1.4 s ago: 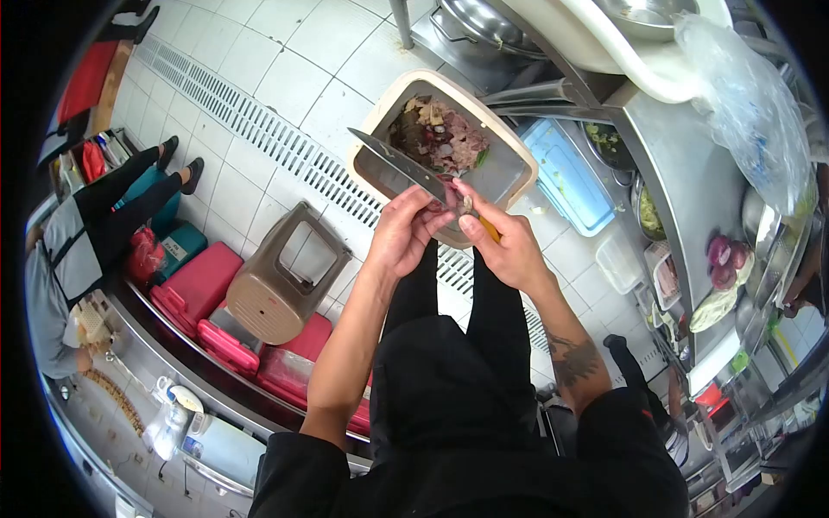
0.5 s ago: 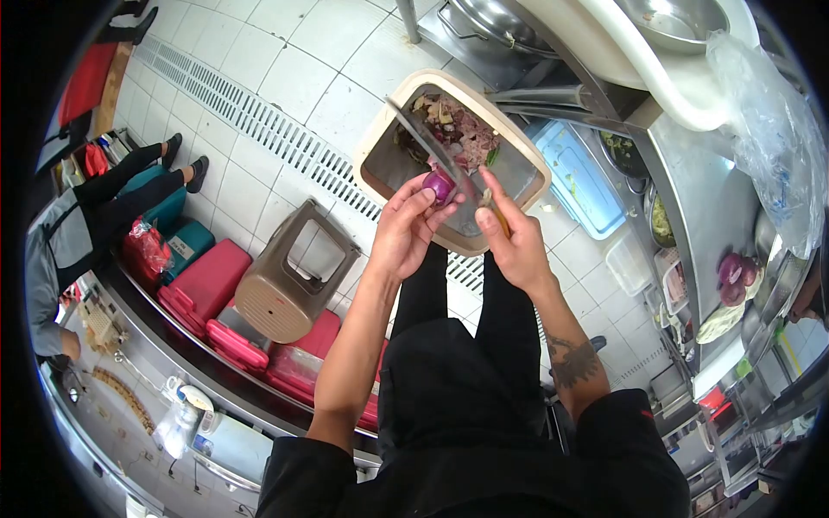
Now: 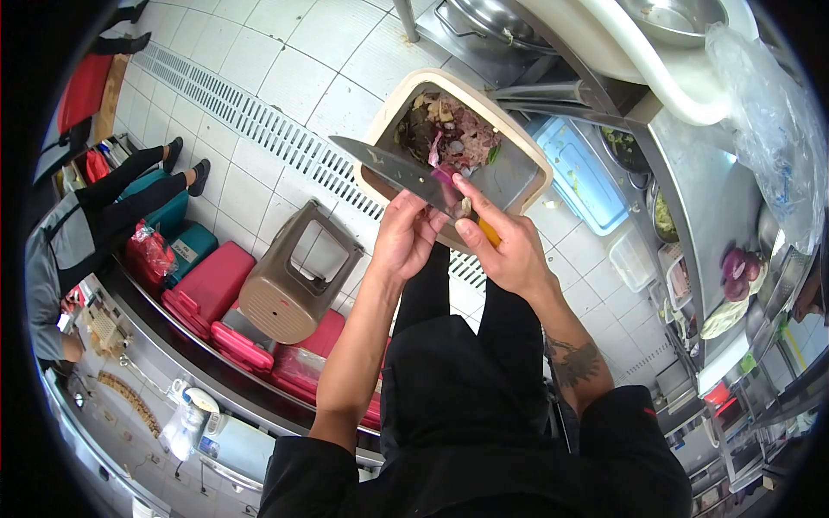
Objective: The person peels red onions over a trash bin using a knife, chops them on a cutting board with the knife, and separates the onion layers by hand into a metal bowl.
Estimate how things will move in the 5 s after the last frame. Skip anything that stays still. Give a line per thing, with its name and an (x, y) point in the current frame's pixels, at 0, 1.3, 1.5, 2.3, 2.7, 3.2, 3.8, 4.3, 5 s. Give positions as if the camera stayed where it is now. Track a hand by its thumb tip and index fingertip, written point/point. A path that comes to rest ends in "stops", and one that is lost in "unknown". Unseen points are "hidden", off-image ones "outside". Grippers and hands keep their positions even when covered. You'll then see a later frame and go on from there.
knife with yellow handle: (417, 183) (429, 194) (434, 182) (468, 168) (489, 181) (488, 169) (491, 221) (497, 169) (478, 191)
small red onion: (437, 198) (440, 206) (442, 206) (464, 196) (502, 198) (497, 216) (487, 221) (470, 218) (469, 212)
left hand: (423, 190)/(438, 180) (434, 200)/(443, 189) (434, 199)/(443, 186) (453, 196)/(464, 181) (489, 197)/(490, 186) (494, 228)/(489, 199) (496, 229)/(481, 202) (479, 226)/(455, 197) (484, 225)/(456, 193)
right hand: (464, 224)/(462, 177) (473, 234)/(469, 198) (478, 227)/(472, 192) (513, 217)/(502, 181) (541, 221)/(526, 183) (550, 215)/(530, 192) (541, 241)/(518, 215) (521, 187)/(508, 196) (510, 204)/(497, 213)

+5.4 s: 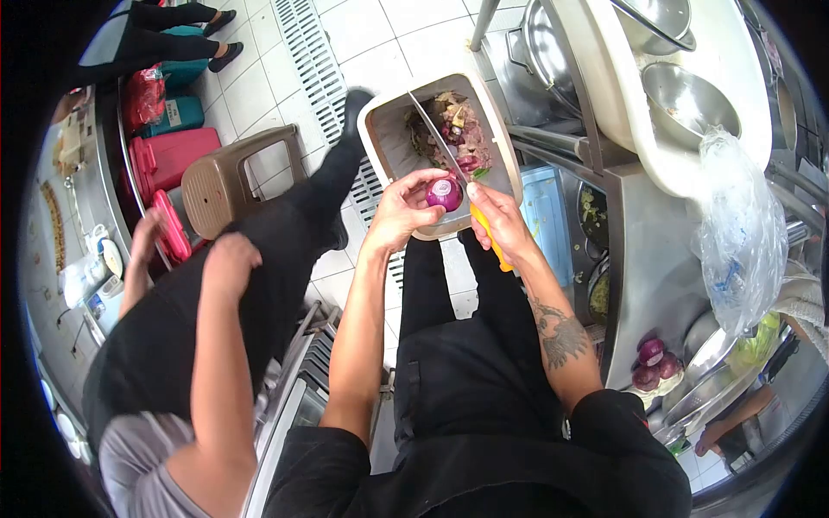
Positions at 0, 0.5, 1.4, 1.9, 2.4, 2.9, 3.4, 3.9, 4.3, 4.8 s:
knife with yellow handle: (457, 170) (451, 177) (458, 171) (440, 182) (435, 169) (432, 185) (452, 166) (434, 179) (466, 167) (440, 169)
left hand: (442, 213)/(446, 174) (446, 199)/(435, 169) (431, 192)/(440, 167) (450, 199)/(433, 164) (451, 204)/(434, 169) (449, 202)/(432, 169) (447, 205)/(432, 172) (450, 206)/(434, 175) (453, 211)/(448, 175) (434, 185)/(440, 168)
right hand: (472, 187)/(460, 204) (469, 194)/(456, 196) (474, 191)/(464, 205) (464, 208)/(468, 180) (461, 206)/(459, 181) (460, 212)/(456, 188) (475, 200)/(471, 181) (460, 210)/(459, 188) (479, 184)/(467, 200) (465, 205)/(470, 180)

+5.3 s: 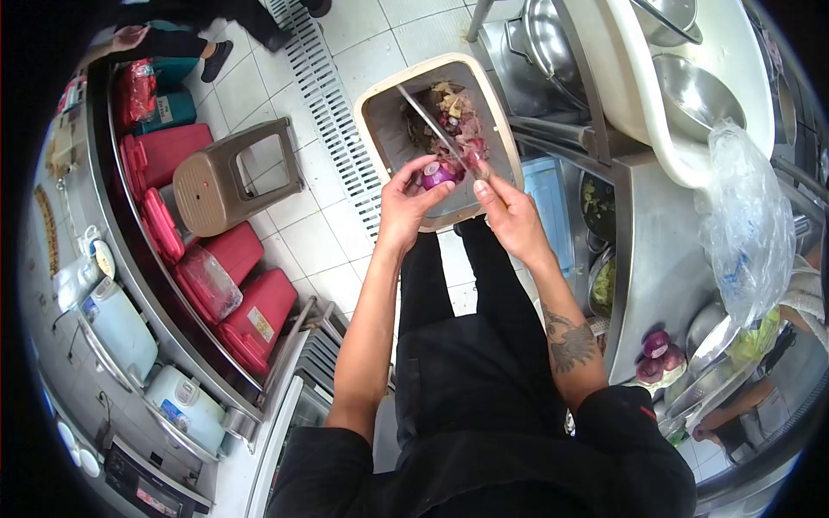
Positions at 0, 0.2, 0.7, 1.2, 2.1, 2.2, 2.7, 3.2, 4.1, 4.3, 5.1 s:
knife with yellow handle: (453, 150) (434, 164) (460, 154) (427, 169) (442, 147) (456, 150) (430, 164) (465, 150) (449, 168) (451, 163) (450, 152)
left hand: (449, 186)/(439, 159) (454, 189)/(440, 160) (443, 192)/(436, 163) (443, 184)/(427, 160) (433, 185)/(424, 165) (429, 182)/(425, 164) (428, 175)/(426, 162) (436, 200)/(430, 164) (438, 191)/(428, 156) (443, 191)/(434, 161) (432, 196)/(419, 153)
right hand: (478, 184)/(479, 166) (463, 194)/(466, 168) (477, 181)/(473, 176) (457, 198)/(462, 160) (468, 185)/(466, 161) (472, 179)/(468, 163) (456, 196)/(463, 168) (476, 171)/(469, 158) (472, 194)/(464, 176) (471, 191)/(458, 187) (468, 190)/(468, 154)

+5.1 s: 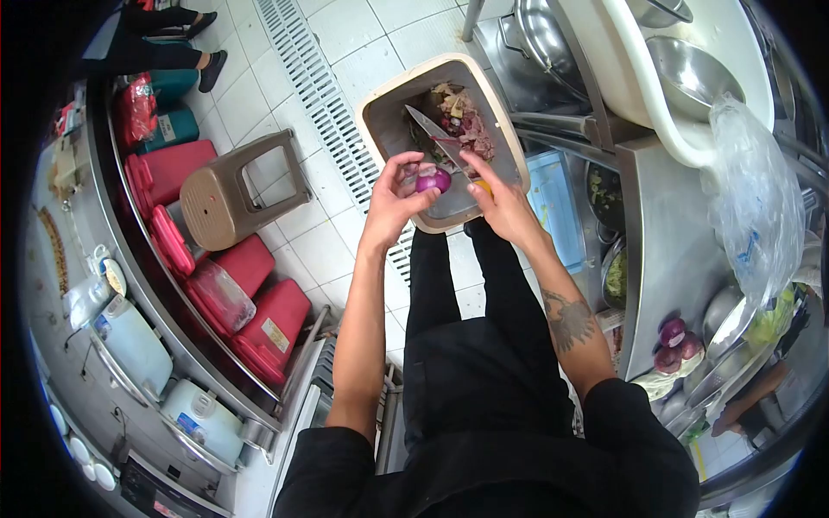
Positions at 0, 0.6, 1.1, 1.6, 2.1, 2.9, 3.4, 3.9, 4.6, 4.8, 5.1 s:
knife with yellow handle: (452, 150) (452, 153) (441, 138) (439, 174) (462, 182) (482, 212) (498, 250) (532, 334) (583, 408) (591, 406) (589, 391)
small red onion: (433, 181) (426, 225) (403, 225) hidden hidden hidden hidden hidden (671, 326) (689, 296) (688, 295)
left hand: (437, 196)/(421, 154) (416, 244)/(391, 146) (397, 247)/(408, 174) (418, 179)/(424, 129) (429, 189)/(439, 141) (431, 164)/(465, 125) (447, 196)/(470, 149) (421, 256)/(432, 202) (670, 358)/(703, 340) (689, 332)/(714, 310) (687, 364)/(690, 342)
right hand: (473, 187)/(470, 151) (438, 177)/(475, 139) (439, 181)/(482, 128) (452, 207)/(479, 146) (465, 215)/(505, 164) (479, 242)/(520, 197) (498, 277)/(528, 244) (542, 340)/(529, 346) (578, 423)/(586, 394) (584, 424)/(595, 398) (579, 410)/(592, 385)

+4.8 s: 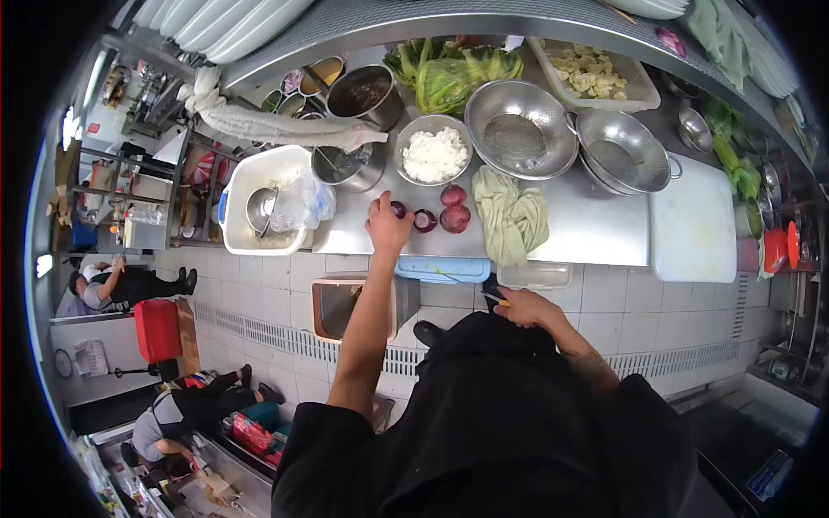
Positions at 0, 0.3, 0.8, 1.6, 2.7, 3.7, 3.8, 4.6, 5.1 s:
knife with yellow handle: (490, 297) (481, 294) (454, 301) (300, 355) (293, 348) (288, 345) (290, 339) (310, 320) (302, 333)
red onion with dry skin: (453, 196) (453, 193) (426, 215) (303, 358) (301, 353) (301, 357) (296, 359) (312, 335) (309, 337)
left hand: (410, 212)/(392, 193) (461, 197)/(435, 200) (438, 229)/(418, 210) (291, 358)/(292, 347) (293, 351)/(293, 343) (307, 353)/(291, 351) (302, 355)/(286, 350) (307, 337)/(306, 332) (298, 336)/(302, 327)
right hand: (496, 309)/(499, 288) (491, 309)/(493, 286) (461, 313)/(460, 289) (306, 362)/(318, 345) (296, 348)/(314, 344) (287, 343)/(305, 351) (287, 335)/(303, 344) (308, 322)/(320, 317) (307, 332)/(318, 323)

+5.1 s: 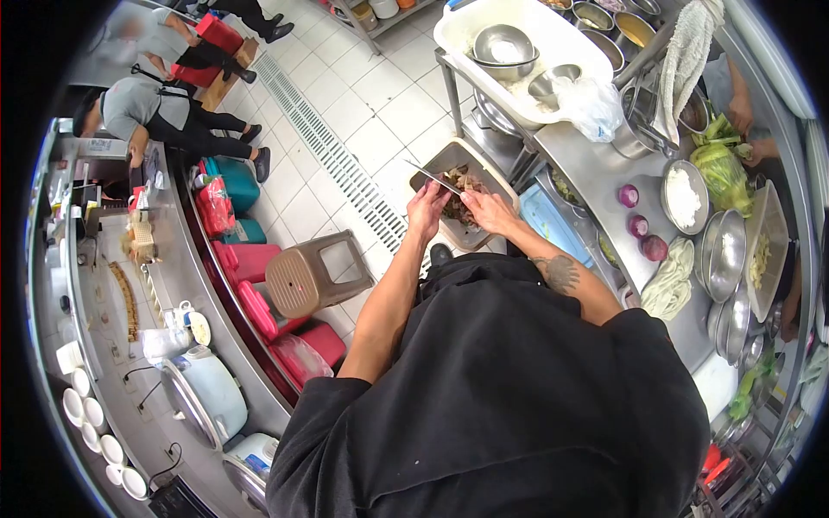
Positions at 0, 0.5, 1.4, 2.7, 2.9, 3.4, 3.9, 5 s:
knife with yellow handle: (448, 186) (451, 189) (469, 178) (435, 185) (451, 180) (435, 189) (426, 189) (443, 184)
left hand: (434, 182)/(438, 177) (450, 193)/(454, 191) (445, 195)/(442, 181) (449, 200)/(434, 179) (452, 201)/(436, 179) (432, 191)/(432, 175) (440, 197)/(428, 175) (432, 193)/(422, 177)
right hand: (464, 194)/(468, 193) (462, 193)/(464, 199) (475, 176)/(471, 198) (452, 204)/(451, 176) (462, 188)/(451, 199) (454, 204)/(458, 171) (447, 209)/(444, 180) (455, 196)/(455, 178)

